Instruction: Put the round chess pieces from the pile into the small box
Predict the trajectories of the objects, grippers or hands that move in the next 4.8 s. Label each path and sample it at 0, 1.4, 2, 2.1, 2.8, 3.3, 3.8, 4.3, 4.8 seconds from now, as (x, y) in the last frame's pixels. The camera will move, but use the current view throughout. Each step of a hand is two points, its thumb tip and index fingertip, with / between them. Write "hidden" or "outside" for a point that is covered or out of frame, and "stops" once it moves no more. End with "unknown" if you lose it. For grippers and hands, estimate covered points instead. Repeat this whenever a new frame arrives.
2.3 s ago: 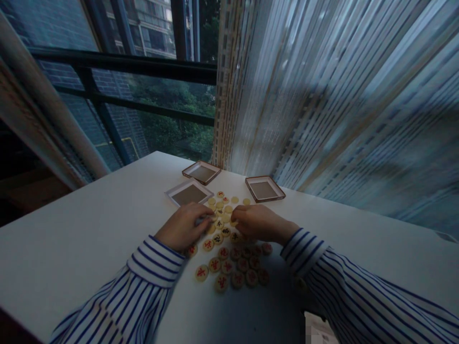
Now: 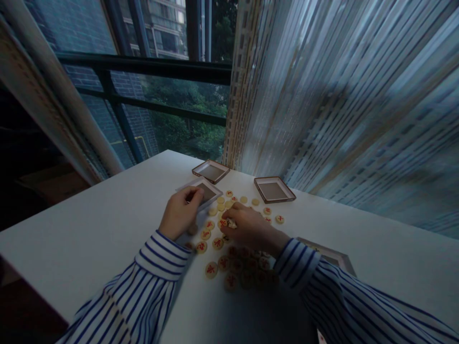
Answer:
round chess piece with black character: hidden hidden (200, 211) (202, 213) (203, 213) (206, 215) (212, 212) (209, 213) (204, 219)
round chess piece with red character: hidden hidden hidden hidden hidden hidden (193, 206) (189, 209) (191, 221)
left hand: (204, 191)/(205, 194) (196, 228)/(188, 228) (200, 210)/(204, 206) (201, 210)/(206, 208) (196, 204)/(194, 211) (196, 220)/(189, 219) (193, 204)/(194, 198) (195, 211)/(193, 207) (193, 223)/(189, 225)
right hand: (222, 227)/(223, 221) (225, 224)/(224, 217) (218, 216)/(214, 209) (214, 217)/(209, 208) (205, 220)/(202, 211) (206, 217)/(208, 216) (211, 214)/(213, 210) (208, 215)/(210, 214) (203, 220)/(206, 218)

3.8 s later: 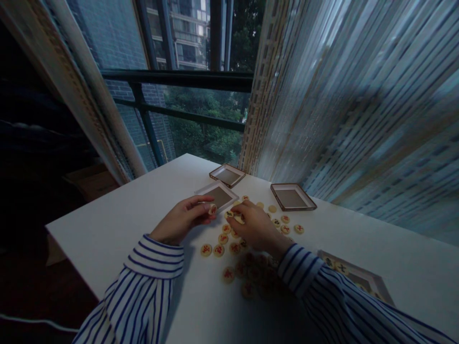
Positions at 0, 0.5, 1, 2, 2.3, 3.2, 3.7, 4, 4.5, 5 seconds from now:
round chess piece with black general character: (273, 208) (273, 208) (273, 208) (273, 208) (273, 208) (273, 208) (273, 208) (271, 206) (271, 199) (278, 198)
round chess piece with black character: (229, 216) (226, 217) (221, 222) hidden hidden hidden hidden hidden hidden hidden
round chess piece with red character: (212, 209) (208, 211) (209, 224) (219, 223) hidden hidden hidden hidden hidden hidden
left hand: (213, 207)/(213, 201) (214, 213)/(211, 210) (211, 226)/(207, 227) (220, 221)/(213, 223) (242, 199)/(238, 200) (235, 206)/(236, 207) stops
right hand: (228, 218)/(230, 214) (225, 219)/(227, 217) (220, 223)/(222, 221) (273, 209)/(269, 207) (285, 217)/(279, 216) (279, 208)/(273, 203) (280, 210)/(275, 207) (274, 209)/(268, 207) (274, 200)/(265, 195) (283, 199)/(271, 192)

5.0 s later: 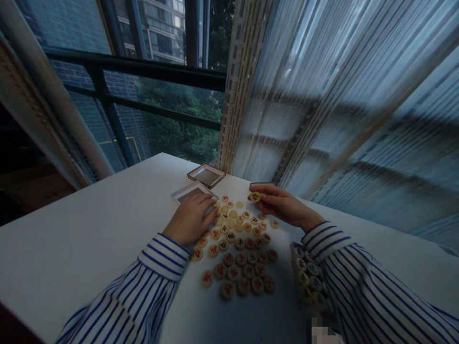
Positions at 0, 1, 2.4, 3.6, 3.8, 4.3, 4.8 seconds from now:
round chess piece with black general character: (255, 197) (268, 199) (351, 292) (344, 297) (343, 296) (339, 292) (354, 277)
left hand: (216, 210)/(218, 205) (217, 210)/(218, 205) (351, 293)/(338, 282) (345, 297)/(330, 285) (340, 292)/(329, 284) (337, 293)/(330, 285) (327, 284)/(321, 281)
right hand: (259, 198)/(249, 191) (272, 200)/(264, 193) (348, 303)/(349, 284) (351, 302)/(339, 291) (347, 310)/(343, 291) (337, 306)/(336, 287) (353, 284)/(350, 270)

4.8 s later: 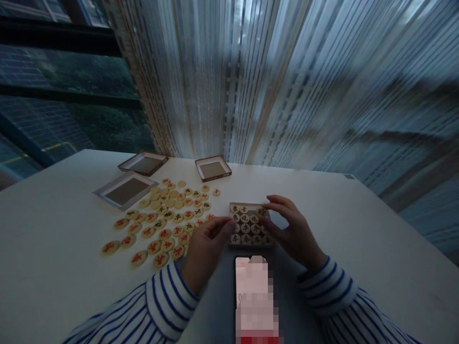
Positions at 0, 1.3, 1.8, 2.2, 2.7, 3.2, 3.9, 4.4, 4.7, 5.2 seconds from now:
round chess piece with black general character: (262, 212) (253, 209) stops
round chess piece with black advisor character: hidden hidden hidden hidden hidden hidden hidden (205, 205) (218, 211) (239, 226)
left hand: (235, 224)/(236, 225) (229, 218)/(233, 222) (229, 218)/(233, 223) (228, 218)/(232, 222) (228, 218)/(232, 223) (220, 216)/(221, 213) (202, 212)/(198, 207) (208, 209)/(207, 198) (221, 217)/(221, 205) (238, 232)/(241, 218)
right hand: (262, 218)/(262, 208) (253, 211)/(252, 205) (255, 211)/(252, 205) (258, 210)/(255, 208) (258, 209)/(253, 208) (262, 207)/(257, 206) (257, 215)/(254, 214) (258, 215)/(254, 214) (258, 216)/(254, 215) (246, 236)/(242, 224)

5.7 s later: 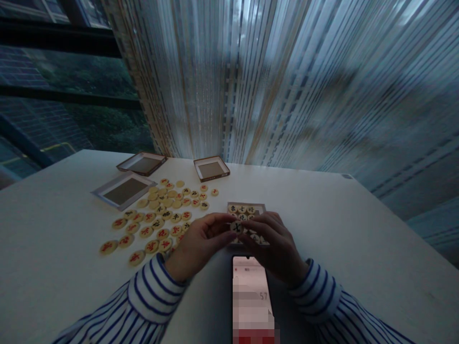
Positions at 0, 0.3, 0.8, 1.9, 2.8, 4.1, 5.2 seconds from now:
left hand: (238, 234)/(237, 221) (236, 229)/(234, 226) (231, 230)/(235, 224) (232, 232)/(234, 225) (229, 218)/(230, 230) (240, 233)/(242, 225) (235, 230)/(241, 225)

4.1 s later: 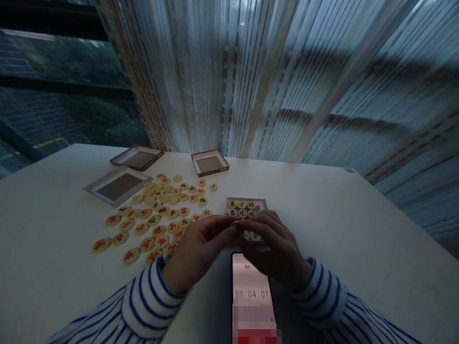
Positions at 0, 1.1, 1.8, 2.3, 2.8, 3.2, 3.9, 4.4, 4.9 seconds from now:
round chess piece with black advisor character: (237, 226) (238, 230) (238, 229) (237, 227) (238, 228) (239, 232) (238, 226) (244, 224) (263, 203)
left hand: (240, 231)/(242, 222) (234, 227)/(241, 222) (235, 229)/(241, 222) (233, 224)/(242, 220) (237, 231)/(244, 221) (237, 232)/(243, 221) (232, 216)/(236, 234) (236, 219)/(239, 225) (228, 217)/(228, 213)
right hand: (240, 240)/(237, 227) (238, 240)/(237, 226) (240, 241)/(238, 226) (241, 238)/(238, 223) (241, 239)/(239, 224) (240, 239)/(238, 225) (243, 236)/(242, 223) (244, 231)/(242, 218) (264, 208)/(263, 200)

